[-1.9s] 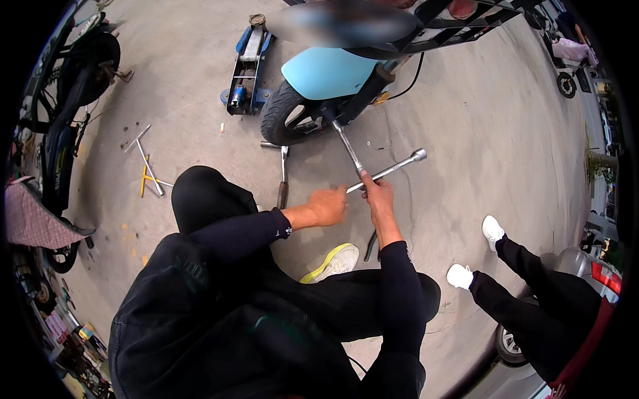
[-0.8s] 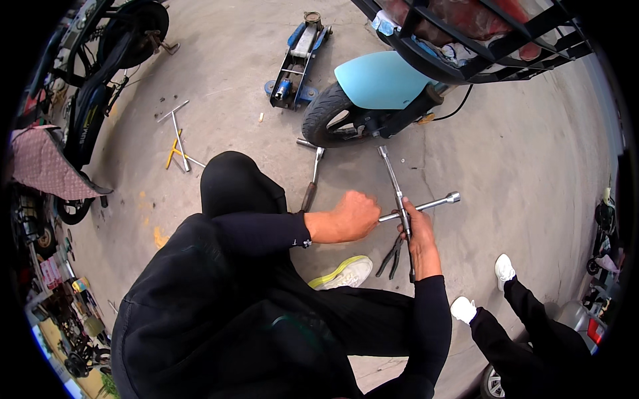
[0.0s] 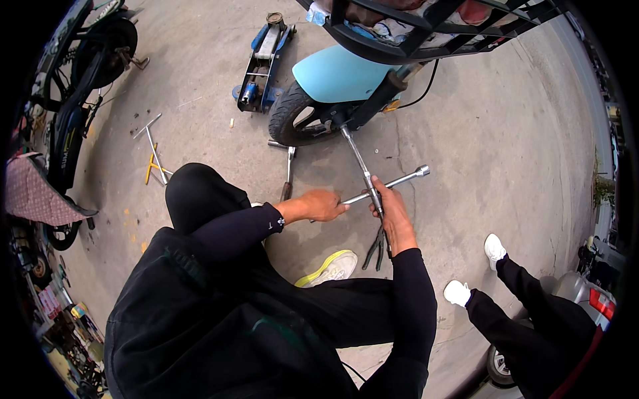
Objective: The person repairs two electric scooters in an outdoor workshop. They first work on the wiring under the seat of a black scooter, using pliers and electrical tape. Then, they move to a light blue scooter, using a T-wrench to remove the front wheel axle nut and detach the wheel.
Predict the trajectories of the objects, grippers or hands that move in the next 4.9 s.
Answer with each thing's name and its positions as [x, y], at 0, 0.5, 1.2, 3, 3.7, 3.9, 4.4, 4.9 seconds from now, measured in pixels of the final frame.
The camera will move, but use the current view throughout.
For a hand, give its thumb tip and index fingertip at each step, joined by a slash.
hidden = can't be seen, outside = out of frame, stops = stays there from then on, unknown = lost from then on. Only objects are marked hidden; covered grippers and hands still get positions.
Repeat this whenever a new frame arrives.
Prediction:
right hand: [375, 177]/[369, 189] [368, 174]/[362, 186] [419, 158]/[411, 160] [416, 154]/[410, 159] [418, 158]/[413, 164] [416, 158]/[411, 164] [422, 156]/[416, 161] [427, 153]/[422, 159]

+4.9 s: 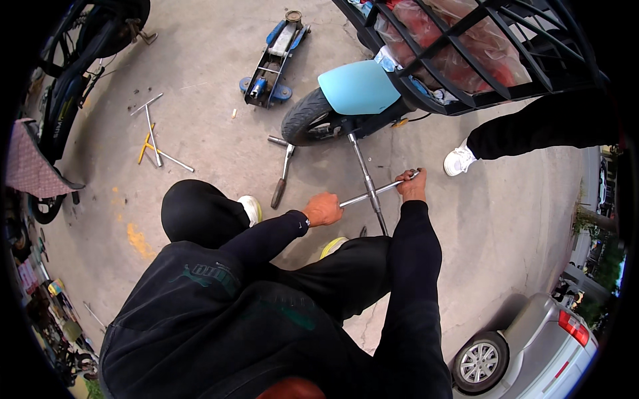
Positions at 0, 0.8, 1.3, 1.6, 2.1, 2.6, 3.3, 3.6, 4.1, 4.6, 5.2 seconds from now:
dark-handled pliers: hidden [364, 247] [364, 247] [364, 247] [364, 247] [364, 247] [364, 247] [364, 247] [359, 250] [384, 261] [240, 191]
left hand: [342, 209]/[332, 209] [356, 198]/[354, 197] [412, 179]/[420, 161] [410, 178]/[419, 159] [367, 204]/[364, 188] [390, 222]/[392, 210] [358, 227]/[364, 215] [330, 244]/[332, 240] [361, 250]/[354, 238] [370, 262]/[375, 254] [245, 195]/[242, 185]
right hand: [419, 168]/[414, 172] [433, 164]/[426, 168] [338, 229]/[350, 213] [396, 223]/[384, 228] [395, 221]/[396, 220] [397, 227]/[386, 221] [386, 226]/[386, 214] [388, 223]/[385, 213] [392, 224]/[395, 214] [384, 223]/[387, 212] [391, 221]/[396, 209]

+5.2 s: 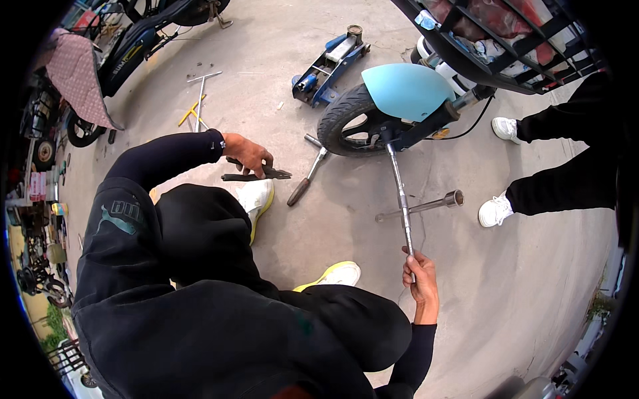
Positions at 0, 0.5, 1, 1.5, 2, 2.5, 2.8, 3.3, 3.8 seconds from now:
chrome cross lug wrench: [404, 210] [422, 227] [427, 235] [424, 231] [415, 232] [412, 234] stops
dark-handled pliers: [260, 174] [255, 142] [255, 142] [255, 142] [255, 142] [262, 144] [315, 108] [349, 113] [353, 117]
ratchet wrench with socket: [310, 175] [310, 175] [307, 161] [262, 115] [189, 116] stops
left hand: [263, 179]/[264, 171] [295, 159]/[288, 153] [313, 178]/[307, 180] [286, 154]/[285, 147] [223, 158]/[218, 144] [259, 159]/[258, 148] [296, 129]/[318, 114] [345, 120]/[346, 124] [351, 122]/[346, 123]
right hand: [408, 253]/[417, 243] [414, 264]/[415, 263] [421, 266]/[427, 271] [416, 262]/[420, 275] [419, 263]/[402, 273] [407, 261]/[398, 276] stops

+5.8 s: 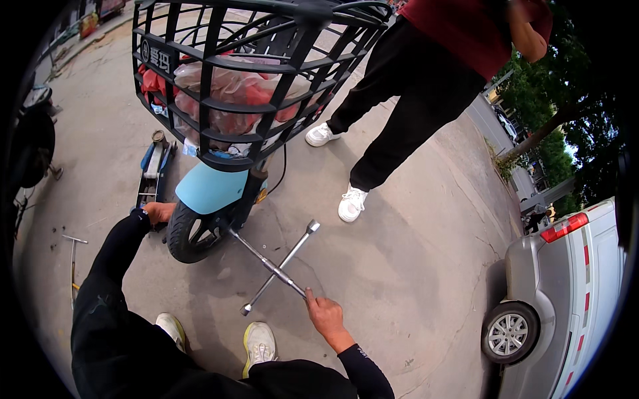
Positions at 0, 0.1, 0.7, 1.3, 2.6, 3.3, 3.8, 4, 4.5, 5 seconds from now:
chrome cross lug wrench: [277, 270] [264, 276] [267, 279] [278, 284] [272, 273] stops
right hand: [290, 306]/[295, 292] [292, 303]/[284, 304] [293, 302]/[295, 295] [308, 314]/[302, 309] [299, 302]/[295, 299] [296, 302]/[294, 292] [293, 305]/[292, 295] [300, 299]/[303, 284] [295, 304]/[295, 292] [303, 297]/[305, 286]

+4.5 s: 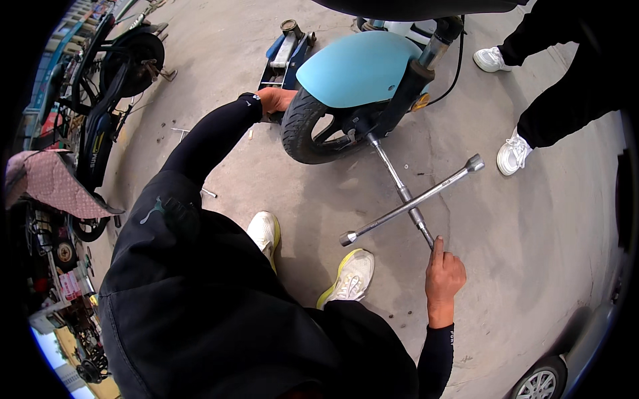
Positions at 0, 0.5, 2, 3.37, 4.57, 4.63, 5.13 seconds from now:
chrome cross lug wrench: [410, 204] [412, 204] [417, 206] [428, 283] stops
dark-handled pliers: hidden hidden hidden [296, 122] [299, 101] [297, 102] [286, 115]
right hand: [418, 252]/[424, 238] [430, 249]/[440, 238] [426, 239]/[430, 243] [388, 138]/[375, 142] [388, 139]/[386, 139] [389, 139]/[388, 139] [387, 142]/[383, 142]

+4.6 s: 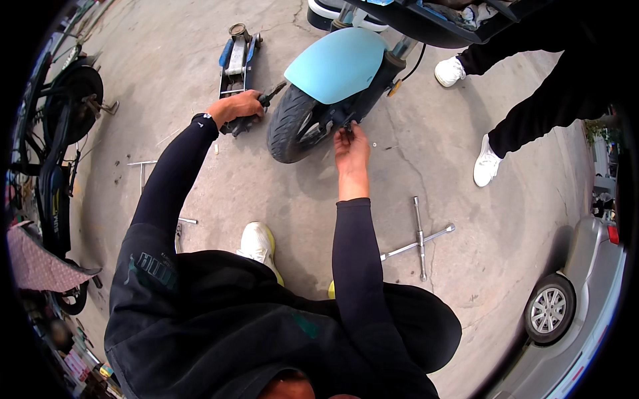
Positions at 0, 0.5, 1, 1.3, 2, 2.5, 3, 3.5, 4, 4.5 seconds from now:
dark-handled pliers: [256, 106] [252, 122] [260, 117] [260, 120] [267, 122] [269, 122] [264, 127] [265, 128] [265, 124] [237, 186]
small dark axle nut: [348, 130] [347, 136] [349, 129] [350, 131] [351, 133] [353, 131] [344, 130] [340, 131] [356, 138] [399, 214]
left hand: [262, 115]/[263, 111] [264, 126]/[260, 124] [272, 119]/[273, 116] [272, 120]/[274, 118] [279, 122]/[280, 117] [283, 126]/[280, 121] [280, 127]/[281, 118] [278, 126]/[283, 119] [275, 122]/[280, 116] [246, 193]/[242, 187]
right hand: [354, 123]/[352, 124] [354, 126]/[349, 128] [351, 115]/[347, 120] [355, 117]/[350, 122] [351, 120]/[350, 123] [358, 116]/[353, 122] [347, 123]/[346, 125] [347, 120]/[342, 123] [367, 133]/[356, 132] [395, 213]/[398, 211]

